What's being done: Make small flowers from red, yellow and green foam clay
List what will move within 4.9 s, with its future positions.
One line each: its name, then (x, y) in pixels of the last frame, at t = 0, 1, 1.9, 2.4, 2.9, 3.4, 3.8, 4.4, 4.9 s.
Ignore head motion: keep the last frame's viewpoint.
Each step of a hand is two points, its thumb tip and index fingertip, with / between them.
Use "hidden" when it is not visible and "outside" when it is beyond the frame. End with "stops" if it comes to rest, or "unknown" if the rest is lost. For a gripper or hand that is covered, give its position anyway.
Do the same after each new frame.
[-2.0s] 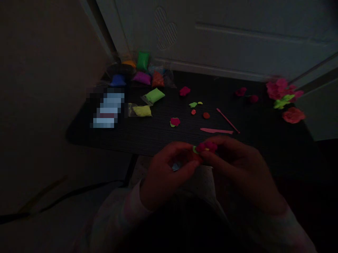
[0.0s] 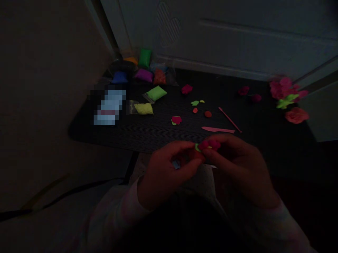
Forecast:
red clay flower in a small pot: (204, 148) (201, 145) (199, 146) (200, 145) (200, 158) (203, 149) (198, 151) (199, 148) (204, 144)
left hand: (201, 161)/(198, 147) (200, 159)/(194, 145) (196, 150)/(196, 143) (205, 171)/(191, 135) (203, 173)/(195, 142) (207, 160)/(203, 147) (201, 157)/(200, 156) (203, 152)/(200, 149) (200, 157)/(202, 143)
right hand: (202, 152)/(203, 146) (215, 144)/(211, 129) (202, 163)/(202, 144) (202, 160)/(216, 143) (202, 171)/(225, 163) (209, 168)/(214, 146) (201, 169)/(205, 147) (204, 164)/(207, 145) (212, 158)/(212, 147)

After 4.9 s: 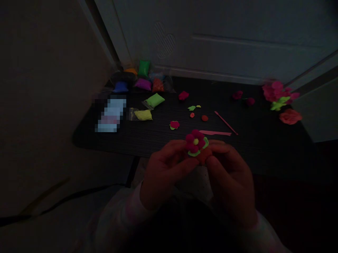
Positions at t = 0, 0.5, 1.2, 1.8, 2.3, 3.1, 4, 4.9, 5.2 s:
red clay flower in a small pot: (199, 147) (191, 146) (197, 151) (198, 150) (197, 150) (189, 148) (187, 152) (185, 159) (185, 157)
left hand: (196, 160)/(197, 146) (191, 157)/(186, 138) (193, 159)/(193, 150) (192, 158)/(190, 152) (191, 157)/(192, 151) (188, 154)/(187, 142) (186, 158)/(185, 140) (186, 165)/(185, 142) (186, 163)/(182, 141)
right hand: (206, 160)/(206, 150) (200, 162)/(202, 153) (200, 157)/(197, 149) (197, 158)/(198, 147) (202, 156)/(199, 148) (193, 170)/(199, 140) (196, 167)/(199, 142) (193, 172)/(196, 145) (193, 171)/(197, 145)

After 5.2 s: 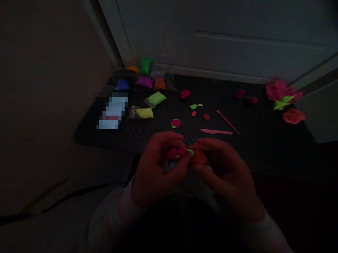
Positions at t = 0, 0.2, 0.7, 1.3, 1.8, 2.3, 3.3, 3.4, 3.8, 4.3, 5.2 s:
red clay flower in a small pot: (186, 155) (187, 154) (186, 153) (188, 154) (188, 153) (189, 153) (193, 146) (193, 145) (191, 146) (197, 141) (203, 147)
left hand: (188, 160)/(184, 138) (187, 160)/(185, 139) (186, 157)/(183, 139) (188, 161)/(187, 137) (188, 158)/(184, 132) (189, 159)/(188, 135) (188, 154)/(182, 126) (188, 154)/(182, 127) (190, 159)/(182, 127) (194, 156)/(191, 137) (196, 162)/(196, 147)
right hand: (194, 169)/(199, 142) (194, 168)/(199, 142) (195, 168)/(199, 142) (195, 168)/(199, 141) (195, 171)/(203, 140) (196, 168)/(205, 139) (199, 160)/(205, 138) (199, 160)/(206, 138) (197, 161)/(206, 139) (205, 155)/(207, 138) (203, 153)/(206, 134)

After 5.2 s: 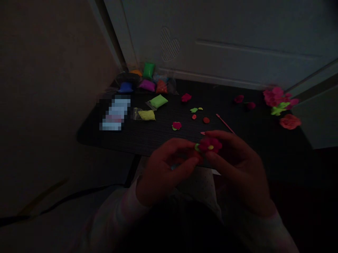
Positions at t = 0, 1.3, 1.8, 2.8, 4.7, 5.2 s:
red clay flower in a small pot: (204, 148) (201, 146) (194, 139) (198, 143) hidden (263, 105)
left hand: (198, 162)/(198, 148) (196, 159)/(191, 141) (191, 148)/(191, 137) (192, 151)/(192, 142) (188, 139)/(185, 136) (189, 140)/(186, 137)
right hand: (204, 154)/(207, 136) (206, 155)/(210, 131) (199, 155)/(200, 146) (206, 148)/(204, 146) unknown

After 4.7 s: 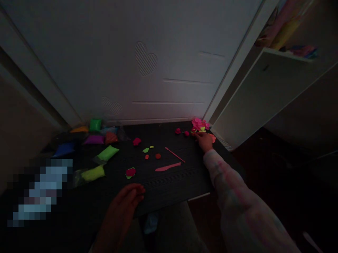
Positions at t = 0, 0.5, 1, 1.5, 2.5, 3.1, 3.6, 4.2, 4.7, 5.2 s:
bag of yellow clay: (91, 174) (91, 174) (91, 174) (91, 174) (96, 175) (91, 165) stops
small bright orange-red clay piece: (147, 157) (147, 157) (147, 157) (147, 157) (146, 159) (149, 161) (146, 227) (139, 233) (136, 225) (137, 227)
left hand: (138, 190)/(138, 186) (139, 190)/(138, 186) (140, 191)/(138, 187) (142, 191)/(144, 193) (96, 174)/(88, 165) (94, 173)/(91, 165) (142, 225)/(150, 231) (142, 238)/(154, 224) unknown

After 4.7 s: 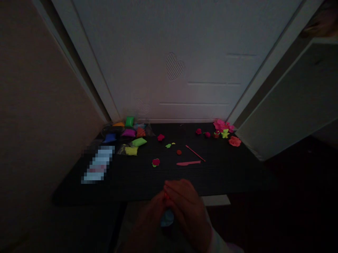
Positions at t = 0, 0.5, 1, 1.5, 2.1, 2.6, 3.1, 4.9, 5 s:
small bright orange-red clay piece: (166, 196) (167, 198) (166, 203) (167, 209) (173, 208) (162, 210) (165, 233) (164, 219) (164, 220)
right hand: (168, 201)/(162, 191) (170, 198)/(161, 192) (167, 211)/(160, 194) (167, 212)/(162, 210) (173, 212)/(177, 215) (169, 221)/(161, 209) (167, 236)/(160, 230) (170, 224)/(158, 214) (168, 225)/(158, 214)

